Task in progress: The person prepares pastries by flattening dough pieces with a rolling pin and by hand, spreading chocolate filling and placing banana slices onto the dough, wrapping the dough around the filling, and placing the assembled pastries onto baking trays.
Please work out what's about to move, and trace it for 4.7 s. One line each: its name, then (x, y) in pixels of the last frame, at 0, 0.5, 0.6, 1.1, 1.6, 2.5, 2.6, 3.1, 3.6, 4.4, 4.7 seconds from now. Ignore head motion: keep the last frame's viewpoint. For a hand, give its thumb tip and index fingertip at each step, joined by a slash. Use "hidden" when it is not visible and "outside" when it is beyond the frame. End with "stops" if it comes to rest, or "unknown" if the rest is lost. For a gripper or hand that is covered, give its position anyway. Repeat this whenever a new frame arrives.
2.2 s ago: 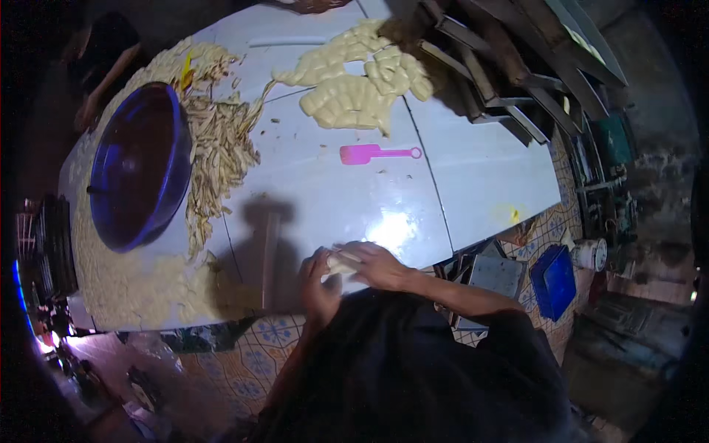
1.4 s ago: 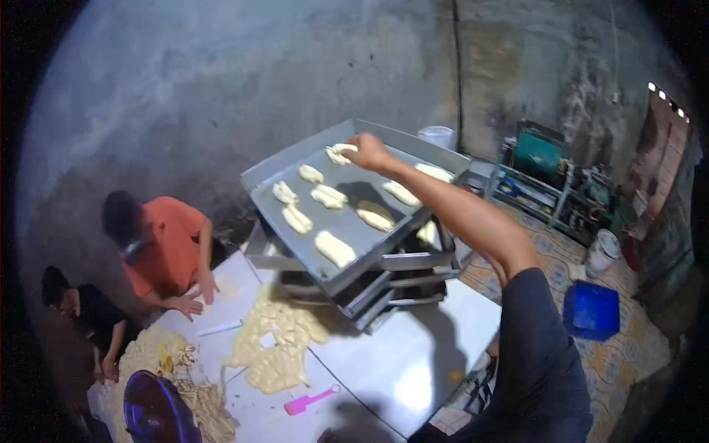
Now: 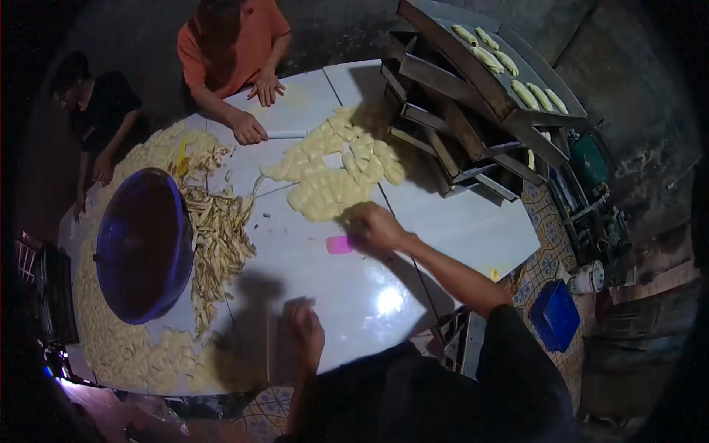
pink spatula: (341, 244) (341, 244) (341, 244) (341, 244) (341, 244) (341, 244) (341, 244) (341, 244) (341, 244) (360, 240) (276, 248)
white rolling pin: (271, 343) (271, 343) (271, 343) (271, 343) (271, 343) (273, 327) (317, 327) (322, 297) (327, 314) (280, 326) (285, 326)
pale dough piece: hidden (383, 172) (399, 172) (343, 330) (332, 325) (328, 315) stops
left hand: (309, 308)/(310, 302) (336, 297)/(340, 292) (338, 295)/(341, 290) (336, 314)/(337, 301) (329, 326)/(325, 315) (275, 341)/(258, 329) (310, 336)/(306, 324) (305, 269)/(284, 251) (308, 326)/(305, 315) (289, 340)/(284, 332) (305, 348)/(296, 336)
right hand: (355, 224)/(348, 216) (383, 167)/(386, 160) (397, 169)/(402, 161) (353, 323)/(343, 308) (332, 322)/(329, 314) (351, 321)/(340, 303) (353, 323)/(341, 302) (338, 274)/(332, 262) (359, 302)/(348, 292) (362, 245)/(365, 228) (284, 242)/(283, 238)

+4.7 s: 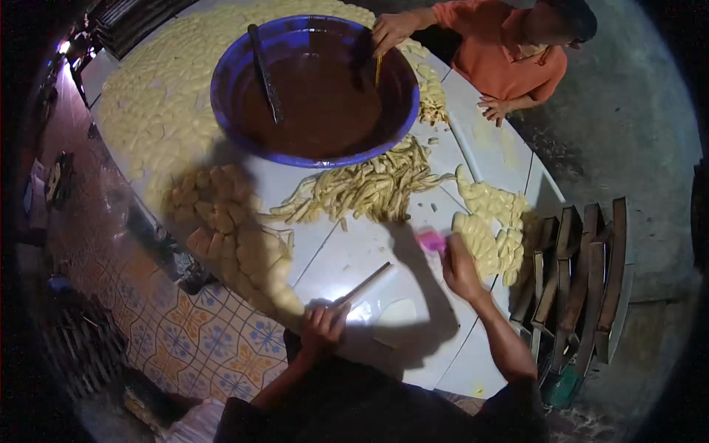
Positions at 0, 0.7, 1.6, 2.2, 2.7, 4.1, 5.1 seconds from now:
pink spatula: (436, 244) (345, 134) (413, 339) (459, 291) stops
pale dough piece: (395, 321) (395, 321) (395, 321) (395, 321) (395, 321) (396, 315) (405, 298)
banana slice: hidden hidden hidden hidden (323, 209) (393, 321) hidden
left hand: (339, 319)/(346, 304) (335, 311)/(338, 295) (338, 302)/(342, 286) (343, 308)/(342, 290) (338, 302)/(335, 283) (380, 317)/(390, 307) (395, 292)/(411, 279)
right hand: (441, 244)/(444, 242) (345, 130)/(340, 128) (422, 349)/(421, 340) (333, 227)/(327, 207) (330, 216)/(324, 201) (400, 327)/(405, 316) (412, 307)/(416, 294)

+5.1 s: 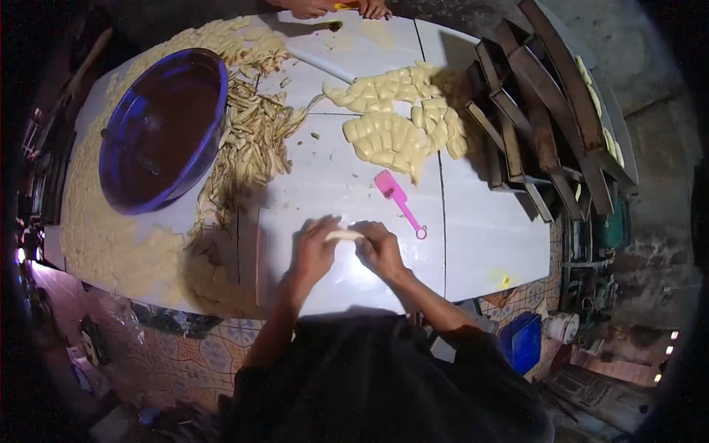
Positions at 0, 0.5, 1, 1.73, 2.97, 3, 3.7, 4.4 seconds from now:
white rolling pin: (261, 257) (261, 257) (261, 257) (261, 257) (261, 257) (261, 257) (355, 251) (354, 213)
pale dough piece: (345, 235) (352, 289) stops
pale dough piece: hidden hidden hidden (514, 215) (343, 244) (343, 244) (352, 244) (352, 244)
left hand: (335, 234)/(338, 214) (344, 272)/(345, 248) (363, 187)/(369, 169) (401, 196)/(400, 178) (320, 269)/(292, 237) (303, 268)/(274, 242) (333, 256)/(335, 237) (321, 206)/(320, 185)
right hand: (362, 239)/(355, 224) (419, 220)/(409, 206) (429, 184)/(425, 172) (509, 222)/(512, 208) (367, 264)/(363, 242) (367, 263)/(363, 242) (371, 258)/(371, 243) (373, 220)/(374, 204)

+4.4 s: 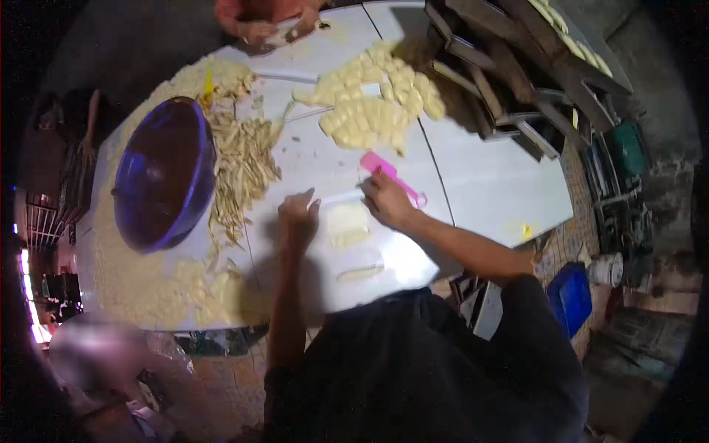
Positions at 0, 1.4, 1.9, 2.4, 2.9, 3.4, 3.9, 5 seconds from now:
pink spatula: (392, 177) (379, 166) (190, 167) (204, 167) (373, 240) (372, 172) (382, 173) (382, 173)
white rolling pin: (337, 198) (279, 254) (300, 265) (297, 264) (286, 264) (283, 274) (285, 281) (287, 293)
left hand: (313, 203)/(307, 184) (298, 263)/(272, 240) (324, 271)/(305, 251) (315, 271)/(295, 249) (296, 265)/(275, 244) (295, 275)/(276, 255) (302, 276)/(281, 254) (294, 279)/(275, 259)
right hand: (364, 201)/(360, 185) (368, 166)/(377, 158) (188, 193)/(187, 187) (197, 174)/(202, 177) (368, 251)/(357, 233) (350, 184)/(349, 172) (244, 225)/(236, 223) (255, 239)/(252, 236)

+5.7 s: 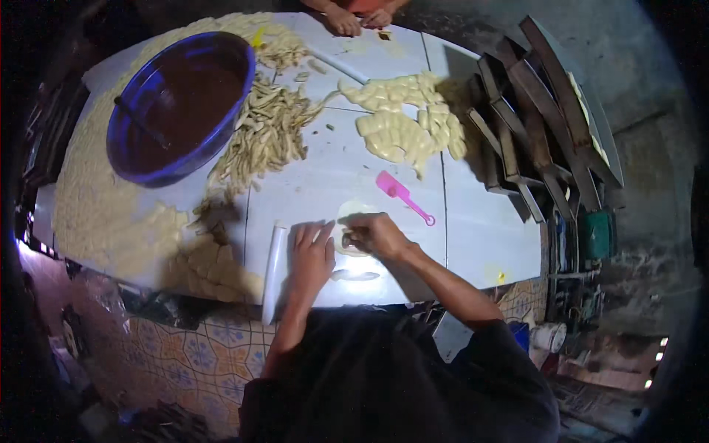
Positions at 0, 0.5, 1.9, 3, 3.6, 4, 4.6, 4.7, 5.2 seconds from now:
pale dough piece: (354, 275) (354, 275) (354, 275) (358, 277) (334, 266) (486, 227) (596, 128) (596, 128) hidden
pale dough piece: (354, 226) (358, 230) (355, 218) (356, 272) (334, 262) (485, 222) (596, 128) (596, 128) hidden
left hand: (328, 238)/(333, 220) (345, 235)/(351, 228) (356, 216)/(341, 186) (346, 277)/(355, 262) (327, 258)/(324, 246) (384, 224)/(392, 215) (467, 205)/(461, 202) (455, 213)/(453, 204) (314, 258)/(311, 251)
right hand: (355, 235)/(347, 222) (369, 239)/(362, 219) (358, 220)/(372, 196) (375, 279)/(363, 259) (343, 275)/(339, 255) (504, 215)/(482, 206) (598, 114)/(601, 113) (620, 128)/(626, 126) (477, 290)/(497, 281)

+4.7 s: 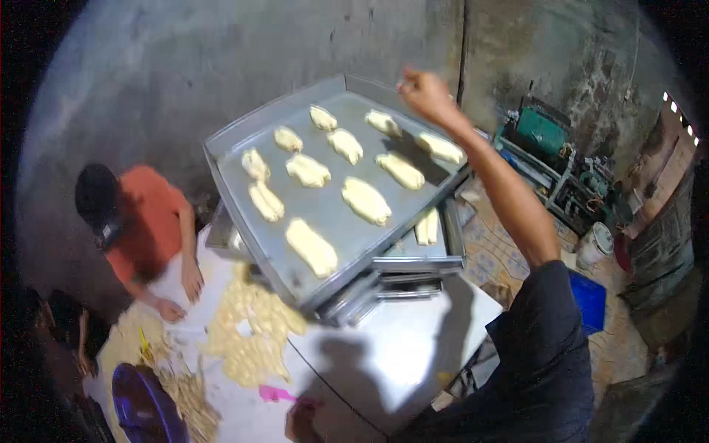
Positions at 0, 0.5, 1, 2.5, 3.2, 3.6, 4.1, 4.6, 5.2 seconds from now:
small torn dough lump: hidden hidden hidden hidden (292, 368) (327, 384) (351, 414) (345, 398) (338, 377)
left hand: (304, 414)/(304, 401) outside outside (270, 401)/(269, 395) (274, 357)/(285, 351) (277, 363)/(285, 360) (284, 388)/(273, 377) (285, 376)/(277, 365) (294, 349)/(290, 342)
right hand: (397, 83)/(405, 63) (435, 394)/(447, 371) outside/(291, 431) (279, 367)/(282, 353) (285, 355)/(289, 356) (318, 384)/(320, 387) (338, 415)/(345, 413) (317, 358)/(293, 344) (341, 373)/(339, 369)

